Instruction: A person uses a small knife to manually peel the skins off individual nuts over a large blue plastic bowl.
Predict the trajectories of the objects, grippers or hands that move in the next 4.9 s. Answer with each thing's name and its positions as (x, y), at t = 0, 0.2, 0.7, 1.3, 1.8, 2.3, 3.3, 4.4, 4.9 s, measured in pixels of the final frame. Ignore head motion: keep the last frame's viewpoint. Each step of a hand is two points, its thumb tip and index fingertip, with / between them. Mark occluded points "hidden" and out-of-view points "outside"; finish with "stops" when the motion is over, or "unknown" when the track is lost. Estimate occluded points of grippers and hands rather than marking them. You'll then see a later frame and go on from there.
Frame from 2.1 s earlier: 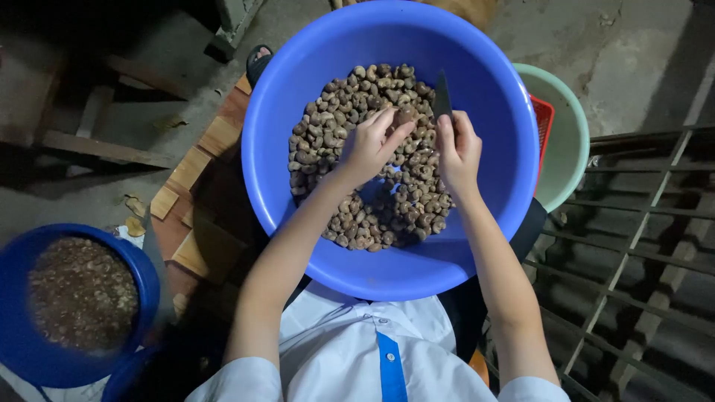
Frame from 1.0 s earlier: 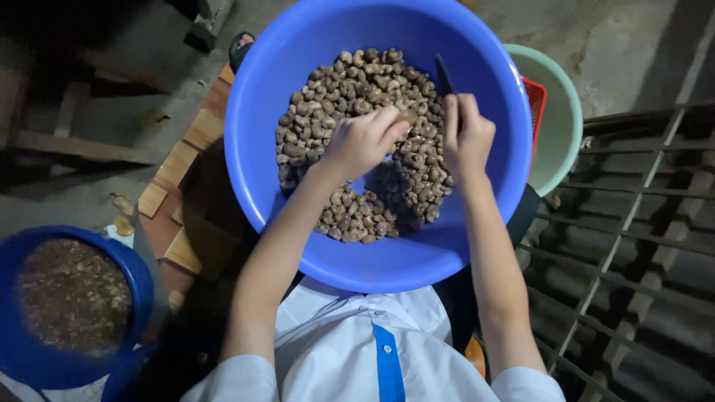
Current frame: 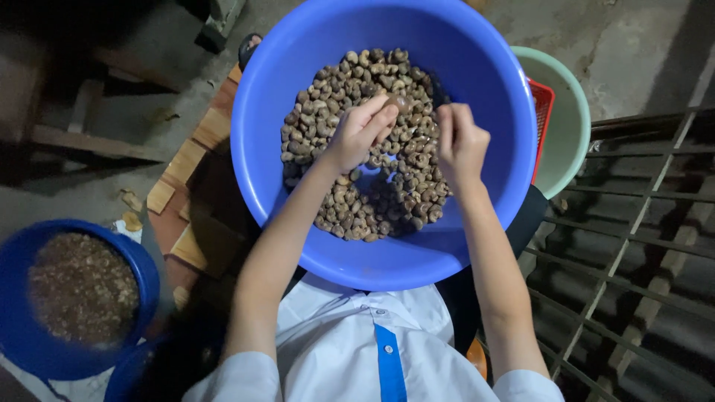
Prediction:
small knife: (441, 97) (417, 113) (453, 84) (434, 103) (418, 107) (429, 105) (429, 118) (450, 104) (599, 130)
brown cashew nut: (397, 104) (394, 104) (409, 115) (404, 107) (405, 118) (412, 122) (407, 117) (425, 125) hidden
left hand: (396, 105)/(393, 131) (392, 107)/(392, 134) (402, 107)/(411, 127) (404, 116)/(392, 115) (404, 120)/(394, 118) (408, 122)/(400, 121) (410, 125)/(399, 149) (427, 136)/(411, 151) (321, 114)/(313, 92)
right hand: (442, 109)/(438, 115) (425, 119)/(424, 124) (458, 99)/(449, 108) (435, 112)/(434, 120) (421, 117)/(433, 131) (417, 122)/(422, 131) (433, 124)/(435, 122) (435, 121)/(434, 125) (582, 118)/(609, 128)

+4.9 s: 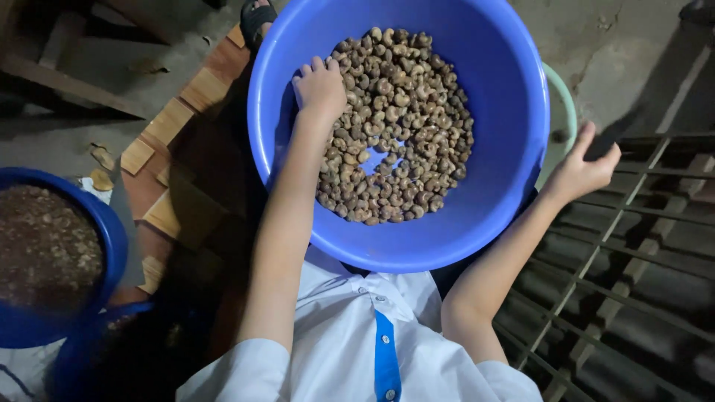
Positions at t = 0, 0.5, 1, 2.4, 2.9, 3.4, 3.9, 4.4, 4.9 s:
small knife: (607, 138) (511, 55) (457, 73) (442, 74) (448, 71) (430, 85) (439, 83) (448, 80) (454, 74)
brown cashew nut: hidden hidden (386, 79) (410, 60) (429, 90) (412, 81) (420, 83) (421, 92) (430, 86)
left hand: (333, 89)/(328, 65) (369, 94)/(375, 87) (392, 85)/(389, 75) (409, 71)/(407, 61) (429, 100)/(434, 81) (419, 88)/(414, 91) (426, 91)/(428, 90) (413, 102)/(418, 91) (430, 96)/(433, 72)
right hand: (594, 124)/(616, 138) (494, 61)/(504, 62) (454, 85)/(458, 87) (451, 90)/(456, 101) (440, 95)/(426, 93) (439, 96)/(441, 100) (449, 95)/(451, 100) (429, 98)/(436, 97) (440, 91)/(440, 107)

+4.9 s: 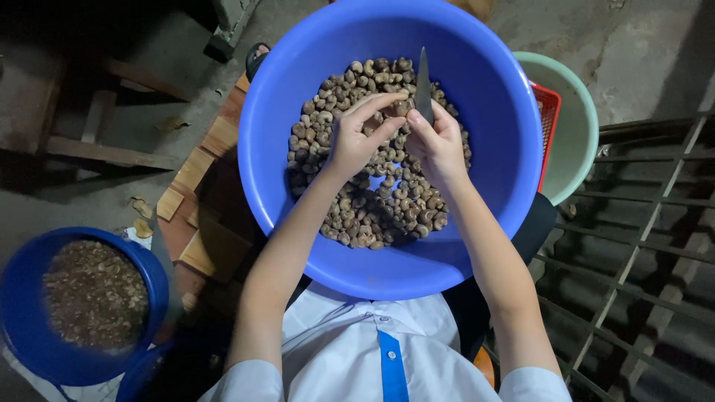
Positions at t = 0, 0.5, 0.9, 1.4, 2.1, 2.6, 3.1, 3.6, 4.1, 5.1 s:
small knife: (423, 94) (409, 111) (433, 113) (450, 84) (437, 83) (400, 102) (421, 95) (411, 113) (427, 100) (420, 109)
brown cashew nut: (402, 108) (387, 107) (389, 102) hidden hidden hidden hidden hidden hidden hidden
brown cashew nut: hidden hidden hidden hidden hidden (366, 79) (385, 87) (391, 108) (399, 115) (395, 107)
left hand: (403, 117)/(403, 95) (390, 112)/(394, 100) (382, 107)/(395, 96) (356, 82)/(382, 94) (379, 141)/(383, 129) (362, 88)/(363, 73) (387, 101)/(394, 86) (395, 112)/(397, 110) (405, 129)/(395, 116) (392, 112)/(392, 101)
right hand: (412, 111)/(415, 126) (422, 119)/(421, 119) (440, 116)/(441, 115) (457, 93)/(468, 110) (446, 95)/(456, 106) (413, 116)/(418, 116) (425, 109)/(424, 106) (431, 116)/(430, 125) (411, 115)/(421, 117) (422, 116)/(423, 123)

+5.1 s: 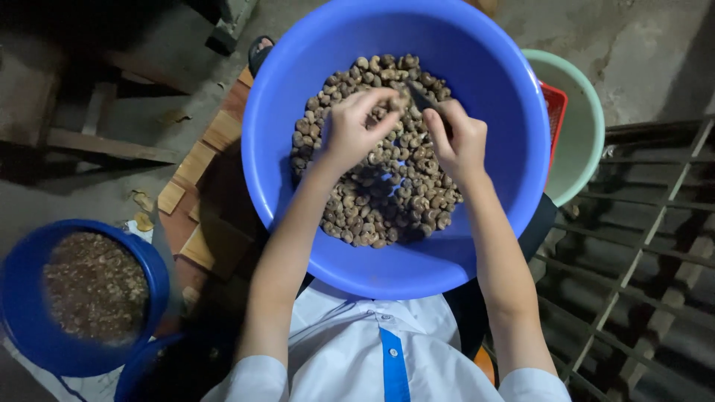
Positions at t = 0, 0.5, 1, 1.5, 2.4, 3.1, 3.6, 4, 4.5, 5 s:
small knife: (425, 103) (434, 82) (420, 100) (465, 75) (457, 87) (424, 93) (432, 91) (439, 87) (440, 87) (424, 100)
brown cashew nut: (399, 100) (401, 96) (399, 104) (438, 105) hidden hidden hidden hidden hidden hidden
brown cashew nut: hidden hidden hidden hidden hidden (392, 85) (392, 86) (421, 110) (417, 106) (384, 87)
left hand: (395, 106)/(395, 94) (400, 106)/(404, 99) (402, 111)/(393, 117) (406, 112)/(409, 106) (339, 108)/(341, 107) (391, 94)/(385, 80) (388, 95)/(386, 82) (411, 116)/(414, 102) (415, 113)/(412, 96) (383, 93)/(382, 81)
right hand: (427, 110)/(427, 118) (436, 97)/(425, 104) (428, 110)/(437, 119) (439, 102)/(446, 101) (448, 96)/(457, 92) (432, 107)/(431, 111) (438, 107)/(439, 107) (431, 105)/(431, 117) (428, 105)/(430, 114) (432, 113)/(435, 118)

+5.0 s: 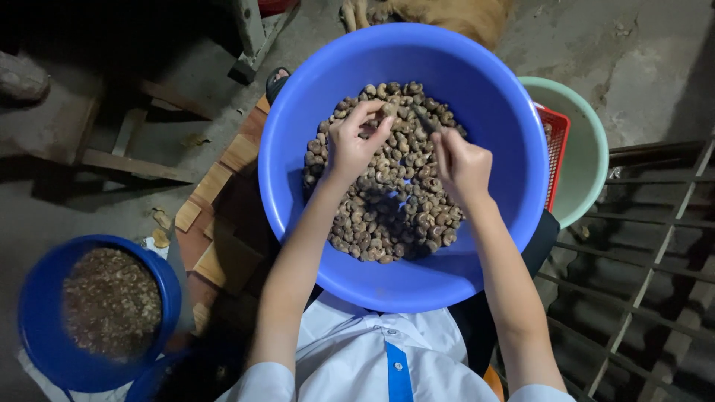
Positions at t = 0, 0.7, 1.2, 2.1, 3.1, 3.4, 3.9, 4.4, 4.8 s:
small knife: (427, 123) (426, 120) (437, 115) (428, 118) (614, 125) (545, 111) (477, 112) (450, 118) (447, 119)
brown cashew nut: (389, 111) (397, 124) (422, 130) (404, 128) hidden hidden hidden hidden hidden
left hand: (388, 116)/(387, 105) (400, 128)/(397, 116) (422, 139)/(425, 125) (407, 137)/(413, 133) (334, 118)/(332, 105) (341, 143)/(342, 118) (377, 128)/(376, 113) (383, 130)/(381, 120) (416, 123)/(413, 106)
right hand: (434, 134)/(437, 139) (432, 129)/(438, 141) (432, 133)/(432, 149) (437, 129)/(442, 136) (594, 113)/(620, 115) (538, 114)/(544, 112) (476, 124)/(483, 124) (460, 131)/(462, 138) (453, 133)/(458, 139)

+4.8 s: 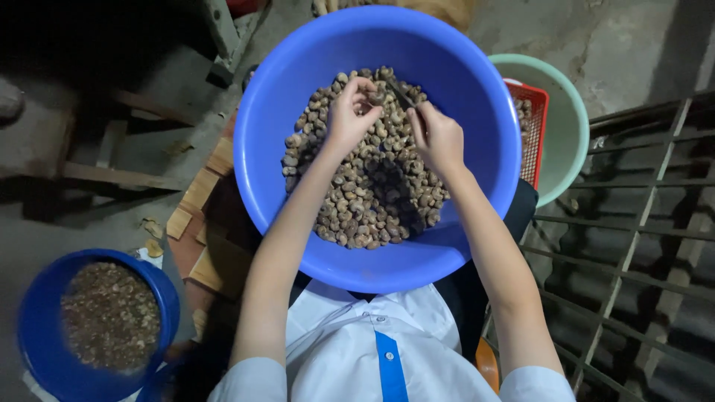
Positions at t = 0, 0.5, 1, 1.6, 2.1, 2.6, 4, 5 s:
small knife: (403, 97) (396, 104) (406, 100) (402, 94) (395, 105) (405, 93) (397, 108) (584, 95)
brown cashew nut: (375, 98) (371, 94) (371, 99) (385, 109) (375, 103) (387, 116) (373, 99) hidden
left hand: (377, 106)/(373, 89) (375, 100)/(371, 85) (370, 103)/(364, 91) (391, 118)/(387, 106) (374, 107)/(378, 113) (386, 123)/(382, 112) (380, 106)/(373, 87) (309, 126)/(310, 132)
right hand: (410, 111)/(416, 117) (408, 115)/(411, 120) (418, 112)/(420, 118) (399, 110)/(395, 119) (403, 115)/(404, 117) (404, 107)/(406, 112) (402, 118)/(410, 127) (559, 82)/(580, 82)

